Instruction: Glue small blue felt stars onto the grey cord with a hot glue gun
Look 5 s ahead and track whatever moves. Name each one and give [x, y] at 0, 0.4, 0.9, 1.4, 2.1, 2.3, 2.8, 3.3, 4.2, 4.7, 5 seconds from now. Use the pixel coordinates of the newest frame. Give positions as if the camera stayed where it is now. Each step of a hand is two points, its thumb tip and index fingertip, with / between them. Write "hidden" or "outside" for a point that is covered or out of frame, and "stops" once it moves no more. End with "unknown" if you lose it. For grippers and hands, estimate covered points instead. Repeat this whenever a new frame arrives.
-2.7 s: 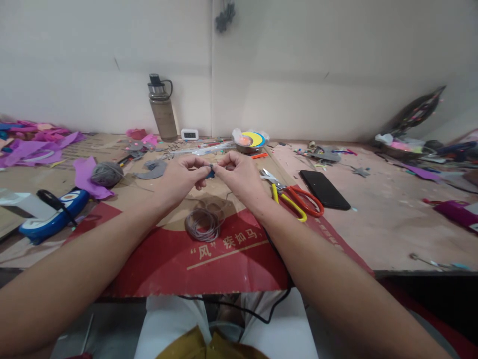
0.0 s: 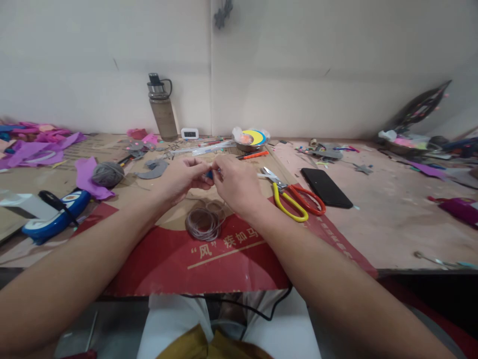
small blue felt star: [210, 175] [207, 174] [210, 171] [209, 172] [204, 171] [206, 172] [209, 171] [210, 170] [195, 154] [189, 153] [191, 152]
blue hot glue gun: hidden hidden hidden hidden hidden hidden hidden [245, 165] [245, 165] [245, 165] [236, 174]
left hand: [215, 165]/[210, 171] [211, 168]/[206, 173] [209, 164]/[208, 169] [209, 170]/[209, 171] [206, 165]/[203, 171] [206, 165]/[204, 171] [210, 166]/[208, 169] [212, 167]/[211, 169] [194, 153]/[191, 153] [187, 150]/[185, 154] [189, 148]/[187, 151]
right hand: [216, 171]/[213, 174] [213, 171]/[211, 174] [212, 165]/[212, 168] [210, 168]/[212, 170] [209, 170]/[208, 168] [210, 166]/[212, 170] [212, 166]/[214, 172] [214, 165]/[216, 171] [203, 195]/[198, 194] [206, 180]/[210, 187] [235, 182]/[245, 179]

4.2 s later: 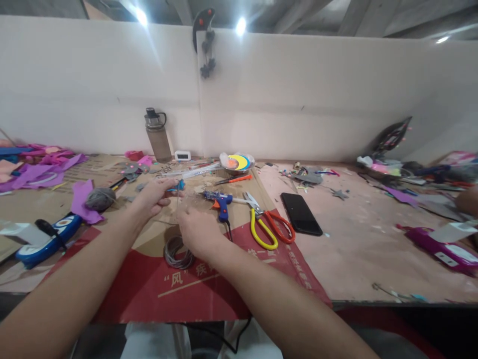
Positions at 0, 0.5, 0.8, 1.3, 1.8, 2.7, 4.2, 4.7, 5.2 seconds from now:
small blue felt star: [181, 184] [174, 185] [176, 185] [171, 183] [172, 183] [174, 185] [173, 185] [173, 182] [177, 183]
blue hot glue gun: [220, 202] [220, 202] [218, 202] [219, 182] [190, 190] [187, 193] [213, 189] [213, 193] [207, 201]
left hand: [180, 184]/[177, 184] [173, 183]/[171, 186] [174, 182]/[173, 184] [170, 180]/[167, 185] [170, 181]/[167, 184] [171, 181]/[170, 184] [171, 182]/[168, 185] [170, 180]/[169, 183] [172, 181]/[172, 182]
right hand: [185, 224]/[181, 222] [186, 213]/[191, 216] [218, 208]/[229, 205] [217, 196]/[219, 192] [192, 202]/[193, 200] [191, 205]/[192, 195] [214, 191]/[218, 197] [215, 195]/[217, 200] [175, 190]/[189, 182]

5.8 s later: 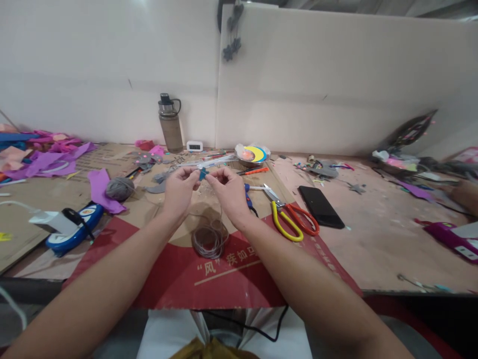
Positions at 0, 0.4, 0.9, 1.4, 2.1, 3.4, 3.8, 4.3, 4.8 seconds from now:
small blue felt star: [203, 174] [206, 175] [212, 176] [210, 178] stops
left hand: [202, 171]/[199, 173] [204, 172]/[201, 174] [211, 178]/[210, 174] [212, 178]/[209, 178] [214, 179]/[208, 182] [212, 179]/[206, 182] stops
right hand: [208, 175]/[211, 179] [211, 173]/[215, 178] [218, 175]/[218, 176] [212, 177]/[214, 179] stops

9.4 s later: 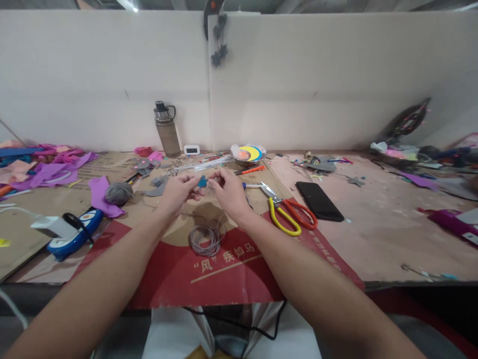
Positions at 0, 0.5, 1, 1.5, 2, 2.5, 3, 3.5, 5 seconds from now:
small blue felt star: [202, 182] [208, 185] [207, 183] [206, 184] [207, 184] [206, 185] [196, 174] [195, 174] [189, 172]
blue hot glue gun: [243, 185] hidden hidden hidden hidden hidden [228, 188] [233, 187] [218, 168]
left hand: [204, 177]/[201, 182] [211, 183]/[208, 185] [207, 181]/[203, 183] [208, 181]/[206, 185] [211, 184]/[208, 186] [208, 183]/[206, 186] [198, 173]/[195, 175] [197, 174]/[192, 176] [191, 172]/[186, 175]
right hand: [211, 180]/[211, 180] [213, 178]/[212, 180] [211, 175]/[214, 183] [211, 179]/[212, 182] [210, 180]/[212, 182] [210, 180]/[212, 182] [231, 178]/[239, 182] [237, 198]/[238, 196] [216, 185]/[214, 167]

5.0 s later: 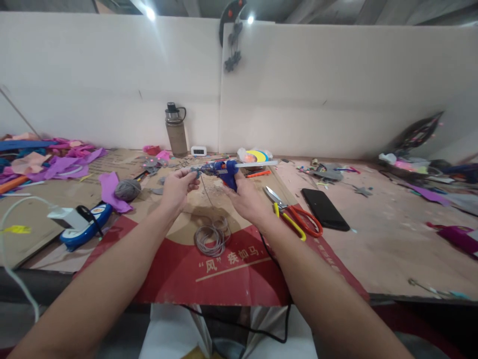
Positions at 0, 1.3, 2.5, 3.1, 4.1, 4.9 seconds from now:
small blue felt star: [197, 173] [204, 176] [214, 183] stops
blue hot glue gun: [226, 171] hidden [254, 189] [254, 189] hidden hidden
left hand: [200, 172]/[195, 175] [206, 177]/[198, 178] [216, 184]/[212, 183] [220, 188]/[217, 190] [216, 191]/[214, 191] [216, 183]/[212, 185]

